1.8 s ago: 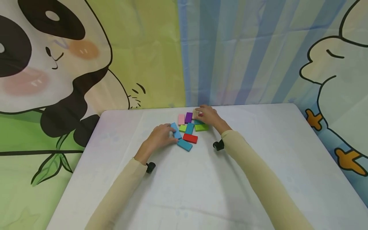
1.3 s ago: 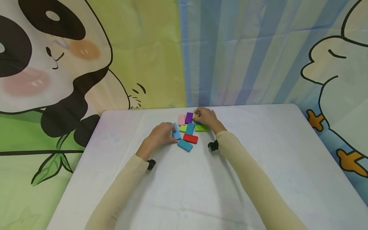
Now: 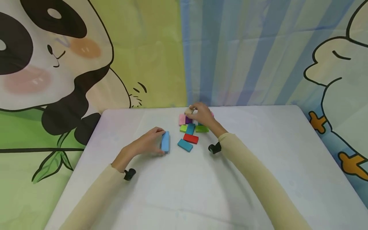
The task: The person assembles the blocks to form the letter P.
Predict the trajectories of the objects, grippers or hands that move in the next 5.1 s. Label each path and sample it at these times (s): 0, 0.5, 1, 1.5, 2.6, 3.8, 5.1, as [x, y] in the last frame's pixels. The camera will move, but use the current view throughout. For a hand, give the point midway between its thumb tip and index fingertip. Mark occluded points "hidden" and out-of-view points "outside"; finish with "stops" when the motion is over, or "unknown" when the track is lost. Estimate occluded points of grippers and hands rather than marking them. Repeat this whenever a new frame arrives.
long light blue block: [166, 142] [132, 174] [123, 175] stops
beige wooden block: [189, 112] [143, 146] [131, 155] stops
light pink block: [182, 119] [182, 119] [182, 119] [182, 119] [182, 119] [182, 118] [134, 143]
left hand: [163, 143] [129, 175] [119, 178] [119, 177] [121, 169] stops
right hand: [185, 114] [141, 149] [128, 159] [127, 161] unknown

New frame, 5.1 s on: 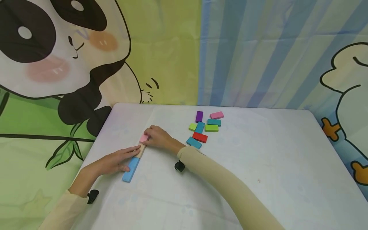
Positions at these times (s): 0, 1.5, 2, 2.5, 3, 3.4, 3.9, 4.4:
purple block: [199, 116] [199, 116] [197, 116] [162, 126] [152, 126] stops
right hand: [141, 140] [195, 120] [193, 118] [159, 126] [148, 126] stops

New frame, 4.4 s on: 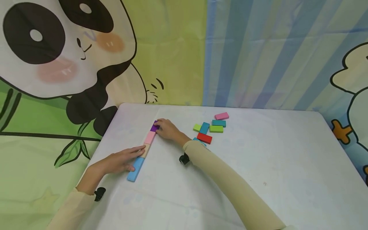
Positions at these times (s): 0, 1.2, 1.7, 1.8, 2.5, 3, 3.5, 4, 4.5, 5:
teal block: [205, 128] [204, 128] [206, 127] [205, 126] [184, 118] [162, 117] stops
right hand: [153, 128] [202, 129] [205, 130] [205, 129] [183, 120] [161, 118] [158, 117] [157, 117] [158, 122] [190, 145]

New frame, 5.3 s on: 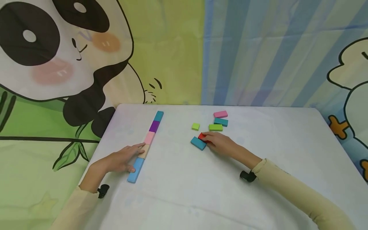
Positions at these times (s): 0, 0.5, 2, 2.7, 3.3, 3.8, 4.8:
red block: [202, 137] [208, 136] [167, 116] stops
lime green rectangular block: [216, 128] [216, 128] [216, 128] [216, 129] [217, 131] [183, 120] [179, 123]
right hand: [203, 143] [204, 139] [165, 117] [197, 121] [214, 132] [182, 122] [183, 115]

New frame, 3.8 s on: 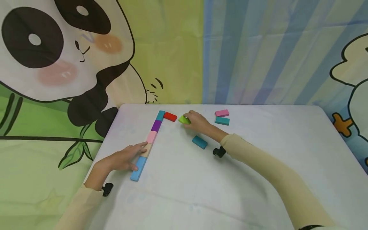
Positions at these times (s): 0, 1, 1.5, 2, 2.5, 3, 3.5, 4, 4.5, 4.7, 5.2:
teal block: [223, 121] [223, 121] [220, 121] [223, 124] [220, 125] [186, 134] stops
right hand: [183, 121] [184, 114] [223, 124] [221, 125] [215, 126] [182, 136] [182, 135] [182, 136] [186, 127] [204, 114] [218, 114]

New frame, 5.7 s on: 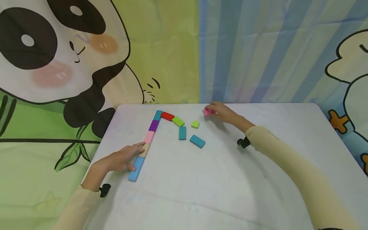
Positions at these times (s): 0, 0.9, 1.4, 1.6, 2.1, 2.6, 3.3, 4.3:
bright pink block: [208, 112] [175, 147] [176, 145] [176, 145] [176, 145] [176, 145] [176, 145] hidden
teal block: [198, 141] [196, 140] [196, 139] [203, 140] [182, 142] [159, 145] [162, 147] [162, 147]
small lime green square block: [195, 124] [195, 124] [195, 124] [195, 124] [195, 124] [195, 124] [195, 124] [153, 138]
right hand: [205, 116] [174, 149] [192, 140] [203, 143] [180, 146] [156, 148] [172, 131] [152, 139]

